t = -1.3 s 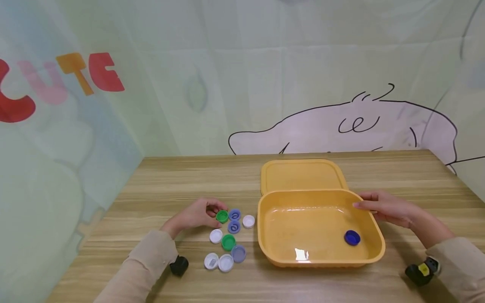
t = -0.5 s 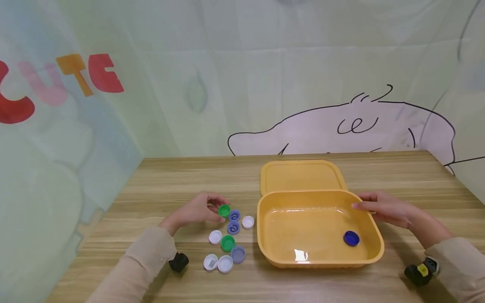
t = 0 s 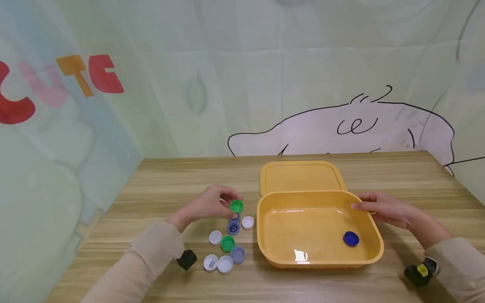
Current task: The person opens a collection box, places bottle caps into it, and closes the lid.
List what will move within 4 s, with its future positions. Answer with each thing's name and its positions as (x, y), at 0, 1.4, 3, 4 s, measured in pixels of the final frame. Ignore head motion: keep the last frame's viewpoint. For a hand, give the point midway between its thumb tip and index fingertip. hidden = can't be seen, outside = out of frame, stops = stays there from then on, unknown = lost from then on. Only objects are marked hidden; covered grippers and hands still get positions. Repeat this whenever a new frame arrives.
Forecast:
green bottle cap: (236, 206) (278, 200) (319, 199) (340, 220)
left hand: (230, 208) (271, 203) (310, 203) (330, 223)

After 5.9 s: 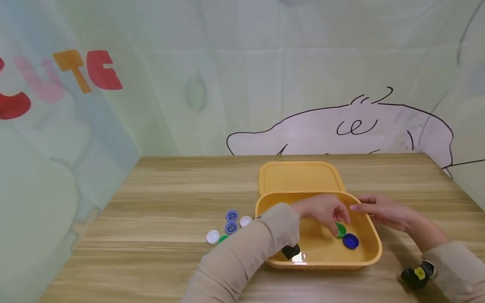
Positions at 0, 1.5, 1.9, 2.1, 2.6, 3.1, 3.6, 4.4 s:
left hand: (332, 227) (294, 207) (278, 201) (272, 201) (255, 200) (242, 201) (230, 204) (222, 210)

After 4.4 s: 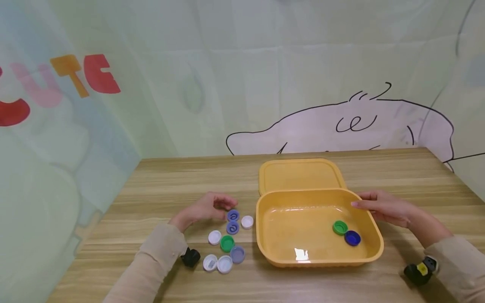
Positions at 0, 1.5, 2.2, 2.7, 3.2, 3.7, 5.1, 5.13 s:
lavender bottle cap with spiral mark: (233, 216) (232, 214) (232, 211) (235, 208) (237, 209) (240, 209) (259, 208) (259, 208)
left hand: (223, 210) (226, 215) (227, 212) (230, 210) (231, 211) (234, 210) (253, 209) (254, 209)

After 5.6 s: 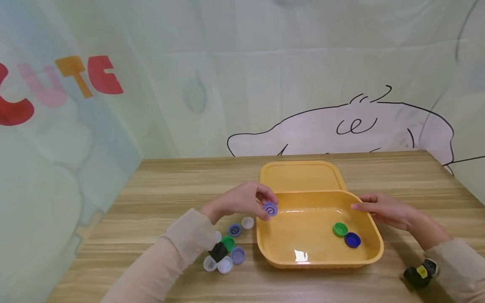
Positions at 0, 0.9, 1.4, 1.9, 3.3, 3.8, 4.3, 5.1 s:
lavender bottle cap with spiral mark: (271, 210) (286, 206) (293, 206) (300, 206) (316, 211) (323, 212) (326, 220) (327, 232)
left hand: (265, 211) (280, 208) (287, 208) (294, 207) (309, 213) (316, 214) (319, 222) (319, 234)

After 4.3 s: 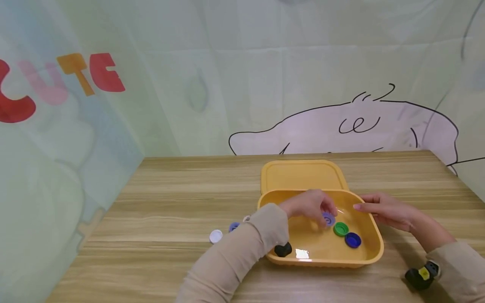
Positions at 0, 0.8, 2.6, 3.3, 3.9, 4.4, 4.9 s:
lavender bottle cap with spiral mark: (327, 220) (328, 231) (333, 242) stops
left hand: (320, 221) (320, 233) (329, 229) (312, 228) (298, 225) (292, 222) (282, 225)

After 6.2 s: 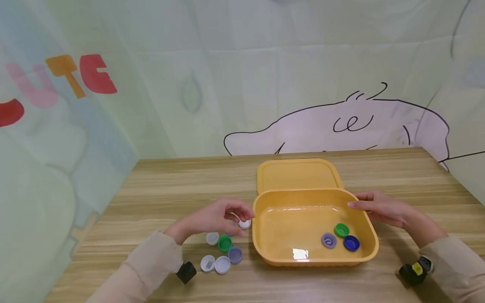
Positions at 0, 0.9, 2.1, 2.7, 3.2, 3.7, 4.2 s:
white bottle cap: (212, 238) (212, 238) (213, 238) (213, 235) (216, 231) (219, 223) (232, 219)
left hand: (240, 224) (215, 226) (207, 239) (209, 236) (210, 232) (215, 225) (227, 219)

